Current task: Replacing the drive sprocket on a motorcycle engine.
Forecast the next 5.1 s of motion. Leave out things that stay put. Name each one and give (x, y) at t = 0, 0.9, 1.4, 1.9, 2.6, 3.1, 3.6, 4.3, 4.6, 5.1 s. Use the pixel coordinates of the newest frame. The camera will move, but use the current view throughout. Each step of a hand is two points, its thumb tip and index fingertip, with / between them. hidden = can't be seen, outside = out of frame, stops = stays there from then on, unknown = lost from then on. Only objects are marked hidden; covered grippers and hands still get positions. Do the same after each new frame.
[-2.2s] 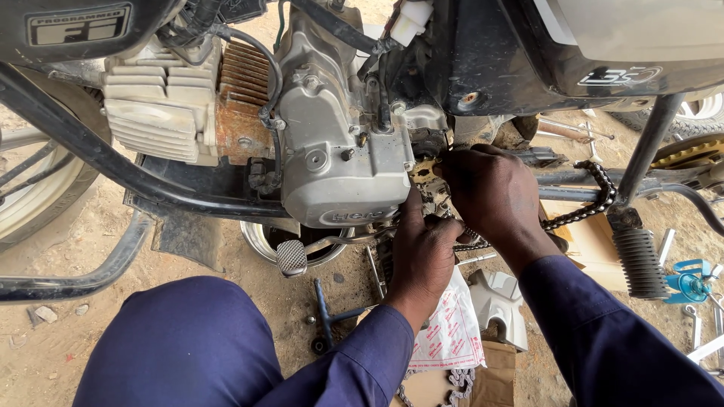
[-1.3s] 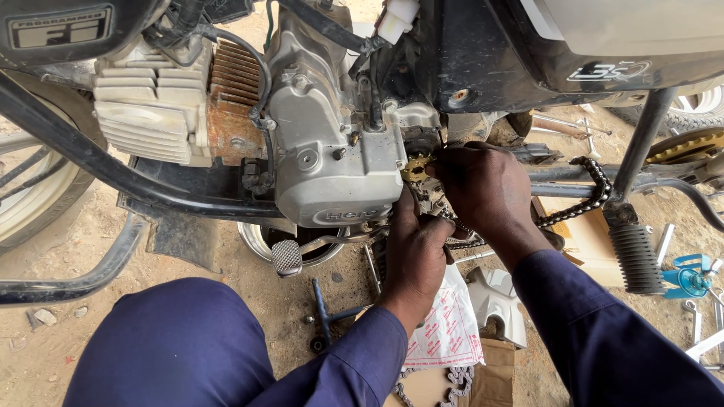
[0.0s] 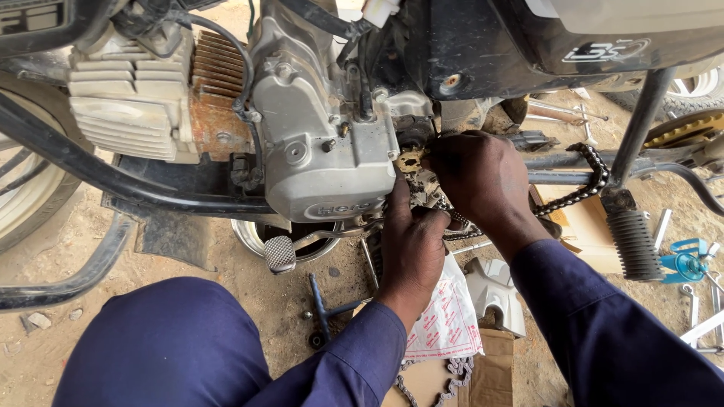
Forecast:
small gold drive sprocket: (411, 162) (412, 159) (412, 162) (412, 157) (439, 147) (442, 144) (443, 144) (436, 148) (431, 145) (438, 145)
left hand: (441, 215)/(417, 160) (442, 214)/(425, 161) (440, 214)/(424, 155) (440, 189)/(423, 152) (434, 137)/(429, 136) (428, 130)/(414, 135) (425, 133)/(415, 135) (422, 144)/(406, 131) (422, 150)/(407, 131) (422, 142)/(410, 137)
right hand: (430, 155)/(430, 153) (432, 152)/(429, 145) (430, 155)/(430, 146) (438, 154)/(432, 144) (460, 146)/(448, 139) (446, 165)/(457, 141) (427, 152)/(430, 152) (420, 155)/(405, 156) (413, 155)/(399, 160) (428, 146)/(411, 154)

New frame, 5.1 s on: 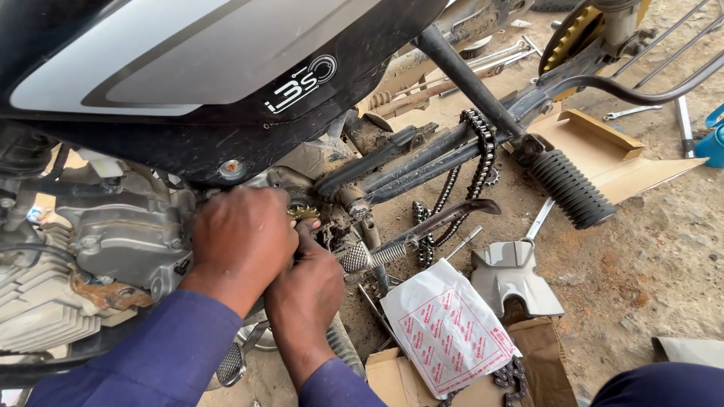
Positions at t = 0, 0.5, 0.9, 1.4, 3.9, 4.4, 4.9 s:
small gold drive sprocket: (301, 213) (299, 216) hidden hidden hidden (276, 231) (286, 225)
large steel combination wrench: outside outside outside outside (710, 188) (658, 190) (582, 193)
left hand: (281, 220)/(270, 221) (297, 224)/(275, 220) (279, 214)/(276, 214) (280, 206)/(287, 210) unknown
right hand: (279, 226)/(284, 233) (286, 224)/(284, 240) (283, 241)/(296, 243) (470, 325)/(455, 322) (671, 226)/(691, 237) outside unknown

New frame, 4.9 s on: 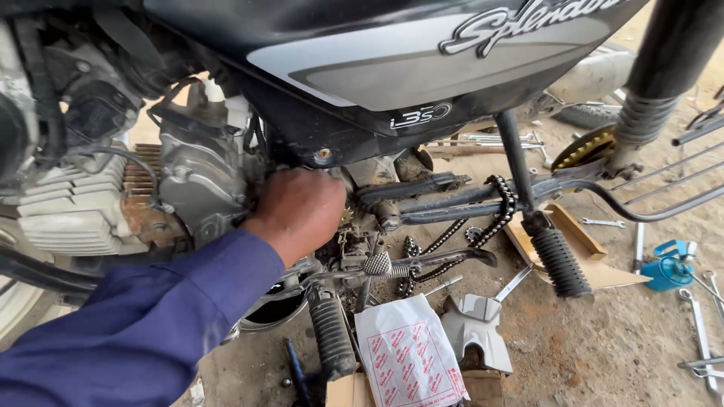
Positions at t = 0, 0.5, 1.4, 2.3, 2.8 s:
small gold drive sprocket: (343, 215) (354, 212) (370, 212) (364, 206) (357, 204)
large steel combination wrench: (593, 275) (518, 243) (519, 221) (515, 213) (508, 215)
left hand: (325, 200)/(327, 205) (336, 197)/(337, 204) (346, 203)/(344, 210) (347, 193)/(342, 203) (343, 229)/(312, 169)

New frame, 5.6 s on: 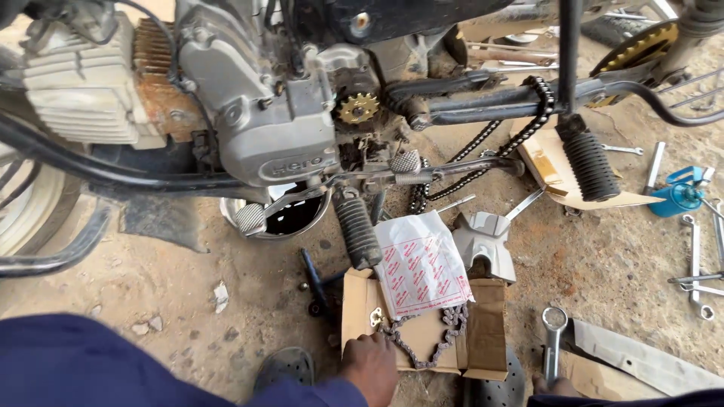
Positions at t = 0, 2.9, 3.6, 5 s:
small gold drive sprocket: (359, 109) (359, 109) (331, 135) (341, 127)
left hand: (388, 375)/(378, 360) (404, 318)/(400, 326) (376, 217)/(340, 157) (380, 188)/(375, 164)

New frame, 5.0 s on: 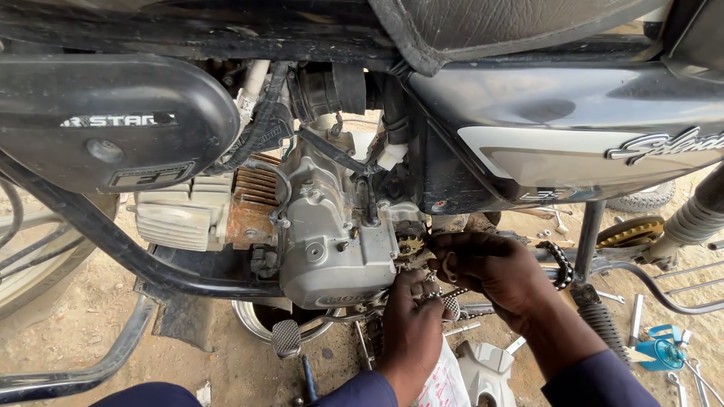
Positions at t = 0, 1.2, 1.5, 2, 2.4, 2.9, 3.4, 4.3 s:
left hand: (437, 298)/(430, 274) (428, 305)/(410, 256) (427, 305)/(406, 255) (433, 307)/(419, 256) (434, 310)/(412, 259) (431, 309)/(417, 261) stops
right hand: (450, 262)/(438, 242) (417, 249)/(424, 244) (418, 246)/(423, 241) (418, 247)/(424, 242) (418, 250)/(420, 241) stops

